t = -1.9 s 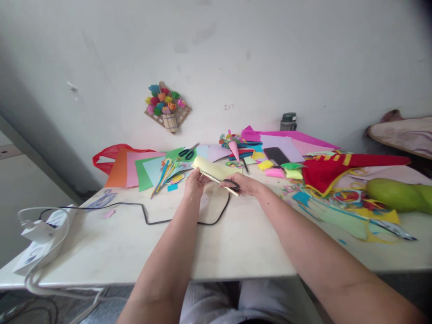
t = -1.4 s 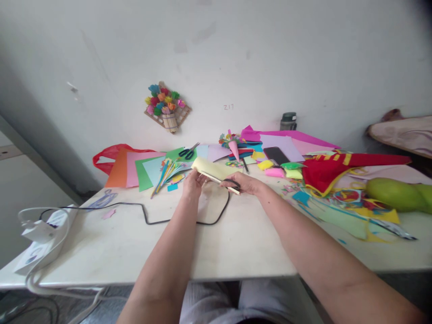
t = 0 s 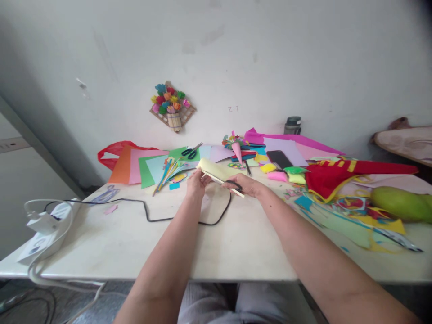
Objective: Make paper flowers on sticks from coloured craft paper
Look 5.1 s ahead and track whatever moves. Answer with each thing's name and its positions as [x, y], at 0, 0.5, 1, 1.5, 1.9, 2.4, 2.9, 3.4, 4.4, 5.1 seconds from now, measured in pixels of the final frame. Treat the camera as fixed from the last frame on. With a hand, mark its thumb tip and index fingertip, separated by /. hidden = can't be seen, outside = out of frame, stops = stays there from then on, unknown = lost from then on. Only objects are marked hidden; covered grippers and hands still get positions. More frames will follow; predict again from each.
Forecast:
pale yellow paper sheet: [217, 170] [218, 171] [219, 170] [219, 170] [219, 169] [220, 169] [220, 169] [221, 169] [222, 166] [224, 164]
left hand: [201, 168]/[201, 170] [202, 168]/[202, 169] [203, 168]/[203, 169] [201, 168]/[200, 169] [204, 169]/[202, 170] [204, 169]/[201, 170] [206, 170]/[203, 171] [206, 170]/[203, 171] [214, 171]/[209, 170] [216, 172]/[213, 169]

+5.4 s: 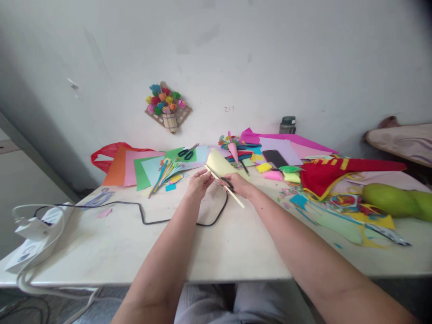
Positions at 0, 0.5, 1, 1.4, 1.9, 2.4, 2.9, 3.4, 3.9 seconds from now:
pale yellow paper sheet: [220, 164] [225, 165] [228, 166] [229, 167] [229, 167] [231, 167] stops

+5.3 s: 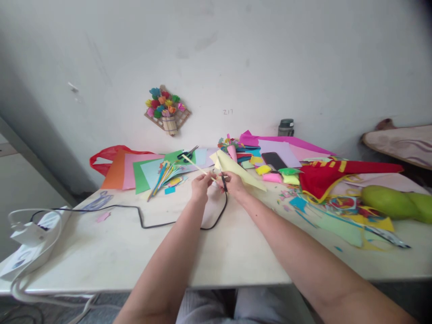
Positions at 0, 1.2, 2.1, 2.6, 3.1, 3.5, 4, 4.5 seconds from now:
pale yellow paper sheet: [238, 170] [238, 170] [238, 170] [238, 170] [232, 175] [207, 163] [207, 164] [209, 171]
black-handled scissors: [223, 179] [218, 184] [214, 187] [208, 191] [218, 174] [246, 154] [245, 177] [242, 179]
thin pale yellow paper strip: [199, 168] [184, 180] [183, 183] [183, 183] [183, 183] hidden hidden hidden
left hand: [212, 171]/[213, 175] [176, 179]/[175, 181] [200, 168]/[207, 176] unknown
right hand: [216, 182]/[218, 176] [209, 189]/[211, 183] [209, 191]/[205, 188] [207, 197]/[202, 196] [220, 178]/[212, 179] [244, 152]/[240, 157] [247, 181]/[248, 177] [243, 182]/[243, 178]

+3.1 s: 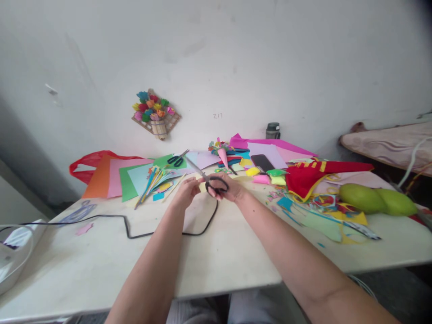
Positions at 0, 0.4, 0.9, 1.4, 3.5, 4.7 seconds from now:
pale yellow paper sheet: [219, 180] [194, 169] [194, 170] [195, 177] [200, 142] [169, 141]
black-handled scissors: [208, 178] [235, 157] [236, 180] [232, 182] [236, 185] [236, 185]
left hand: [201, 180]/[199, 180] [185, 174]/[184, 171] [180, 176]/[183, 171] [174, 175]/[180, 169] [172, 145]/[178, 144] [149, 155]/[155, 153]
right hand: [209, 183]/[201, 184] [233, 156]/[229, 160] [237, 184]/[239, 180] [234, 185]/[234, 181] [220, 174]/[219, 173] [190, 178]/[192, 176]

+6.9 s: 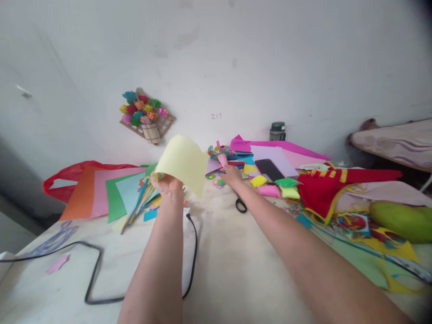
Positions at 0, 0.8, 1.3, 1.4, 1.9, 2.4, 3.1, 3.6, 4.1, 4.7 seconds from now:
pale yellow paper sheet: [184, 161] [171, 157] [183, 165] [188, 165] [217, 188] [224, 183] [222, 187] [229, 190] [224, 191] [222, 186]
white hot glue gun: [186, 210] [176, 206] [184, 208] [181, 208] [168, 211] stops
left hand: [154, 167]/[162, 160] [139, 159]/[149, 155] [154, 170]/[161, 165] [162, 173]/[169, 168] [188, 198]/[189, 193] [203, 202]/[199, 203] unknown
right hand: [222, 174]/[220, 171] [174, 219]/[179, 211] [185, 203]/[186, 205] [207, 188]/[199, 194] [234, 188]/[231, 183] [242, 182]/[241, 181] [240, 186]/[237, 184] [237, 188]/[236, 188] unknown

